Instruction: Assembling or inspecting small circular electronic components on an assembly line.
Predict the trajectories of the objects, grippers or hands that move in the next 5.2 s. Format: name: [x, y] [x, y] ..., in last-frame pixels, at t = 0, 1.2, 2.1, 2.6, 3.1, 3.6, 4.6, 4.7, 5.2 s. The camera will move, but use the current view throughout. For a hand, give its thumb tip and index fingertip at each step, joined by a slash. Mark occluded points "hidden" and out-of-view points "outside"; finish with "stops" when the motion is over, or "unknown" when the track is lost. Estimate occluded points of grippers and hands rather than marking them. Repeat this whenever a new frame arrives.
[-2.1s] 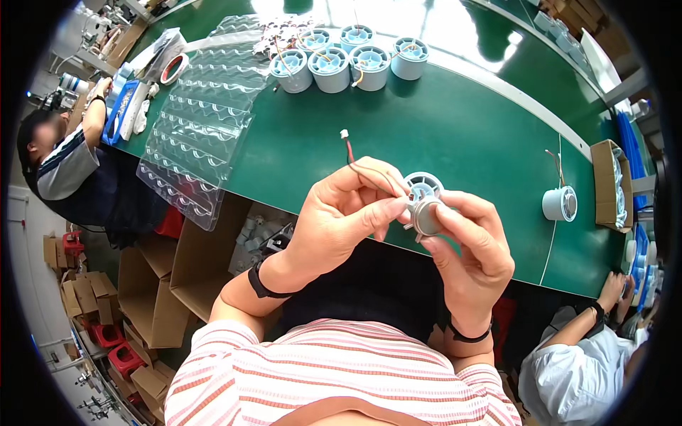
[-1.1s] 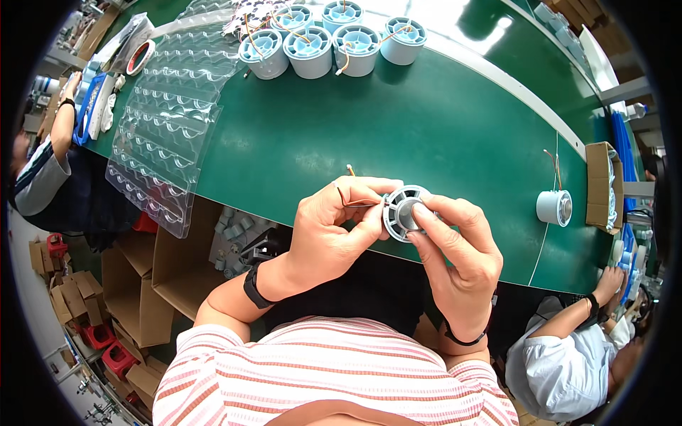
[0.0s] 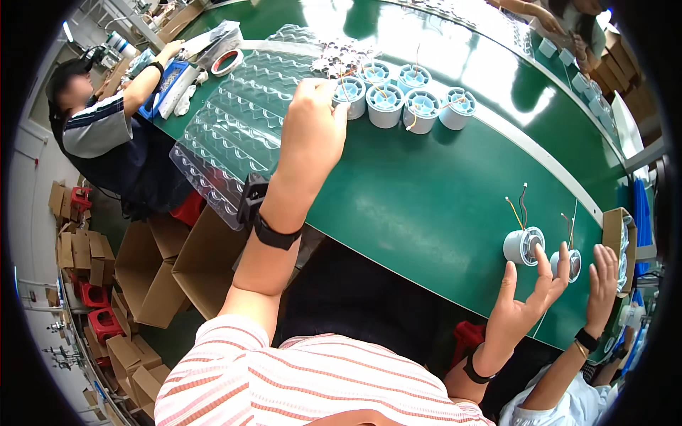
light blue cylindrical fan housing: [348, 98] [437, 261] [435, 268] [435, 264] [433, 265] [441, 260] [437, 259] stops
spoked metal disc with red and black wires: hidden hidden hidden hidden [330, 57] [390, 214] [440, 261] stops
left hand: [346, 104]/[336, 90] [412, 279]/[420, 276] [381, 253]/[376, 238] [320, 64]/[328, 58] [318, 63]/[318, 60] [366, 195]/[374, 186] [411, 251]/[406, 247] stops
right hand: [517, 265]/[536, 248] [423, 277]/[427, 239] [415, 281]/[422, 254] [415, 274]/[423, 250] [411, 278]/[418, 251] [408, 288]/[441, 251] [440, 280]/[446, 260] stops

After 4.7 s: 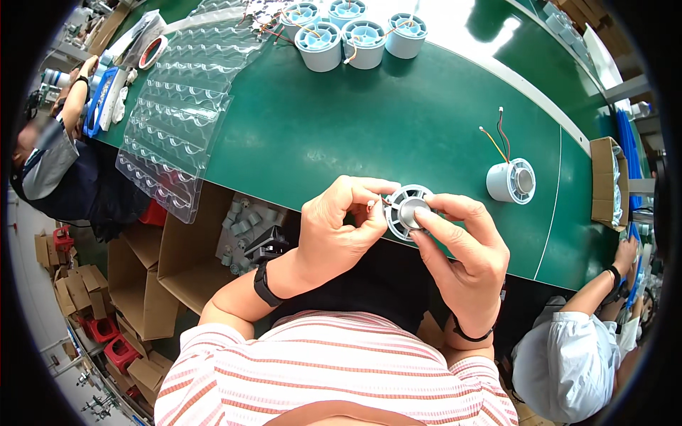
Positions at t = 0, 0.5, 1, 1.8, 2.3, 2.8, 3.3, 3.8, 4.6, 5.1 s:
light blue cylindrical fan housing: [410, 212] [409, 208] [409, 214] [534, 189] [564, 202] stops
spoked metal disc with red and black wires: [415, 213] [413, 208] [413, 215] [546, 190] [568, 198] [568, 198] [568, 198] [568, 198] hidden hidden
left hand: [380, 202]/[373, 202] [380, 202]/[372, 197] [398, 237]/[411, 183] [382, 231]/[394, 192] [415, 236]/[440, 213] [405, 245]/[436, 224] [359, 231]/[390, 223] [120, 295]/[128, 275] [234, 5]/outside [243, 10]/[238, 11]
right hand: [420, 233]/[420, 212] [422, 230]/[417, 211] [416, 236]/[417, 216] [525, 200]/[538, 175] [471, 243]/[417, 217] [513, 249]/[425, 238] [460, 237]/[380, 226] [421, 241]/[433, 238] [433, 243]/[427, 244] [431, 239]/[427, 238]

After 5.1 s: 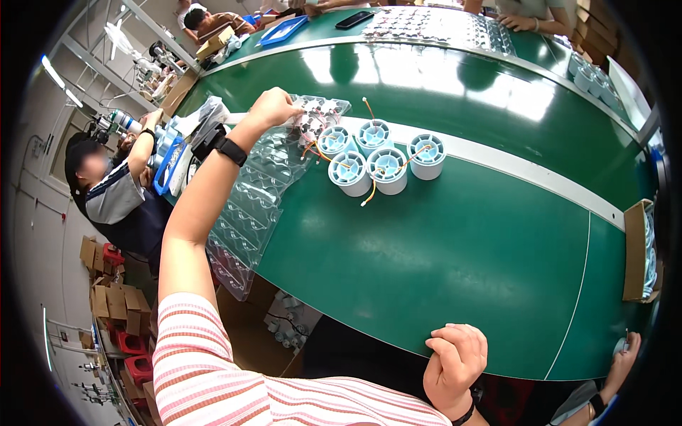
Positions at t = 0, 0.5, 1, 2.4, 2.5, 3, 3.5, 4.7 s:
light blue cylindrical fan housing: [426, 157] [426, 157] [426, 157] [455, 321] [439, 343] [421, 339] [423, 341] [425, 324]
spoked metal disc with red and black wires: hidden [295, 104] [440, 101] [454, 267] [454, 267] [454, 267] [455, 267] [415, 368]
left hand: [296, 112]/[292, 111] [286, 101]/[287, 102] [419, 102]/[413, 98] [436, 323]/[443, 321] [420, 338]/[426, 336] [393, 314]/[392, 313] [441, 272]/[436, 262] [401, 350]/[409, 348]
right hand: [441, 344]/[435, 344] [439, 343]/[431, 344] [440, 338]/[433, 340] [463, 337]/[485, 299] [437, 339]/[440, 307] [403, 342]/[415, 318] [407, 348]/[405, 327] [410, 381]/[428, 362]

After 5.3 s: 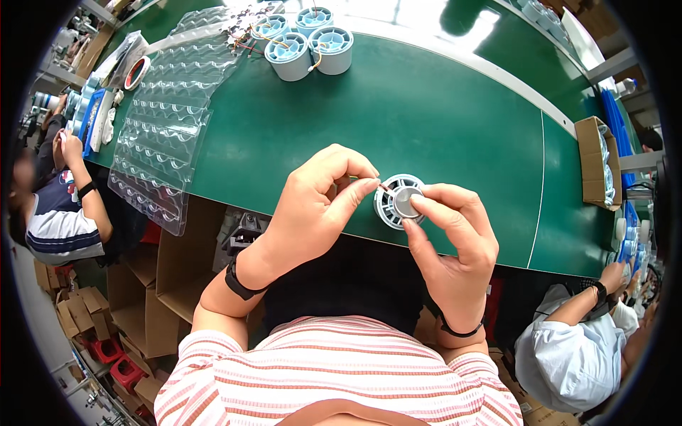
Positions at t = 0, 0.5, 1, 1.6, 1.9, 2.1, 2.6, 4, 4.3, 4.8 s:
light blue cylindrical fan housing: [401, 201] [403, 206] [403, 202] [404, 207] [398, 212] [392, 210] [414, 198] [579, 174] stops
spoked metal disc with red and black wires: [408, 201] [407, 205] [404, 201] [406, 206] [396, 222] [390, 233] [415, 201] [589, 174] stops
light blue cylindrical fan housing: hidden hidden hidden hidden hidden hidden outside [401, 61] [376, 202] [379, 205]
left hand: [370, 185]/[370, 184] [376, 207]/[367, 206] [376, 207]/[365, 205] [392, 235]/[408, 179] [397, 235]/[400, 188] [396, 241]/[391, 201] [390, 224]/[396, 162] [330, 186]/[331, 182] [347, 187]/[348, 182] [366, 190]/[370, 172]
right hand: [410, 225]/[416, 198] [409, 232]/[411, 207] [417, 225]/[411, 204] [413, 227]/[410, 212] [398, 226]/[421, 180] [378, 241]/[403, 175] [412, 214]/[421, 159] [396, 87]/[386, 46] [384, 243]/[351, 217] [341, 216]/[389, 150]

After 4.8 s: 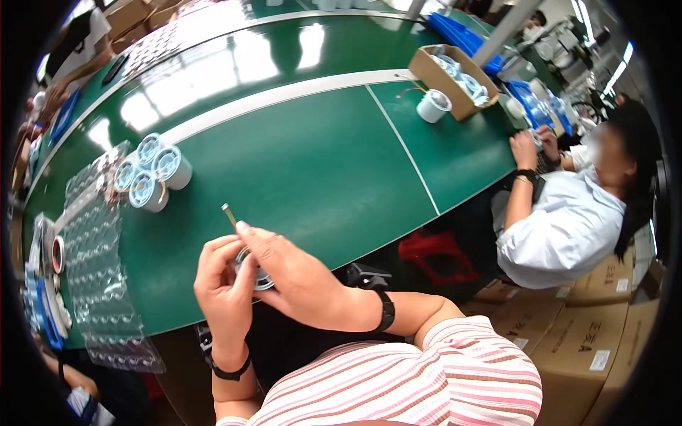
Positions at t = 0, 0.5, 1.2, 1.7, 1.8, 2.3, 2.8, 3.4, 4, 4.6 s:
light blue cylindrical fan housing: [256, 268] [260, 273] [266, 274] [276, 269] [277, 269] [282, 271] [264, 273] [264, 273] [274, 269] [284, 266]
spoked metal disc with red and black wires: hidden hidden hidden hidden hidden [92, 188] [244, 305] [292, 258] [291, 264] [298, 261]
left hand: [257, 258]/[251, 243] [227, 267]/[226, 267] [241, 269]/[232, 259] [102, 275]/[98, 273] [88, 213]/[87, 209] [90, 196]/[92, 194] [215, 311]/[222, 304] [245, 264]/[247, 257] [257, 271]/[253, 270] [261, 275]/[252, 266]
right hand: [255, 288]/[244, 221] [256, 295]/[233, 244] [275, 290]/[255, 271] [288, 288]/[257, 230] [288, 286]/[266, 225] [293, 292]/[275, 226] [287, 316]/[260, 287] [296, 281]/[279, 260] [294, 281]/[276, 266] [297, 279]/[274, 258]

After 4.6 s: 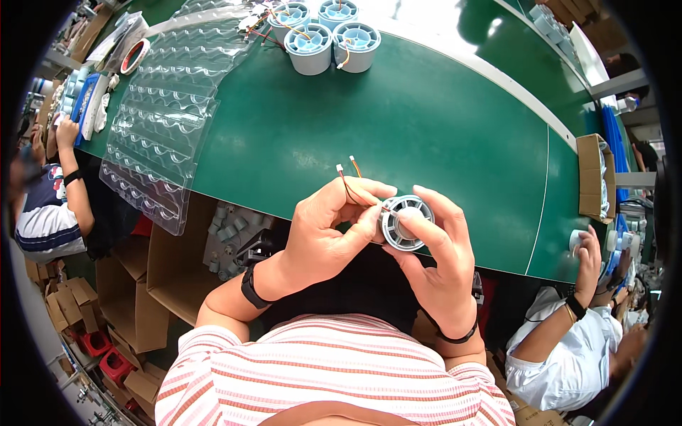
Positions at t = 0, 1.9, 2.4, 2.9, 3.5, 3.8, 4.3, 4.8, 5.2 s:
light blue cylindrical fan housing: [406, 223] [569, 214] stops
spoked metal disc with red and black wires: [409, 224] [578, 212] [578, 212] [578, 212] [578, 212] [578, 212] [578, 212] [578, 212] hidden
light blue cylindrical fan housing: [356, 47] [356, 47] [356, 47] [356, 47] [356, 47] [355, 48] [390, 111] [413, 193] [415, 209]
spoked metal disc with red and black wires: hidden hidden [253, 0] [207, 9] [293, 138] stops
left hand: [375, 214]/[375, 200] [257, 7]/[260, 2] [243, 0]/outside outside [288, 111]/[287, 105] [338, 50]/[349, 27] [368, 114]/[371, 113] [385, 200]/[391, 194] [385, 214]/[391, 206]
right hand: [400, 240]/[410, 211] outside outside outside outside outside outside outside [396, 228]/[405, 183]

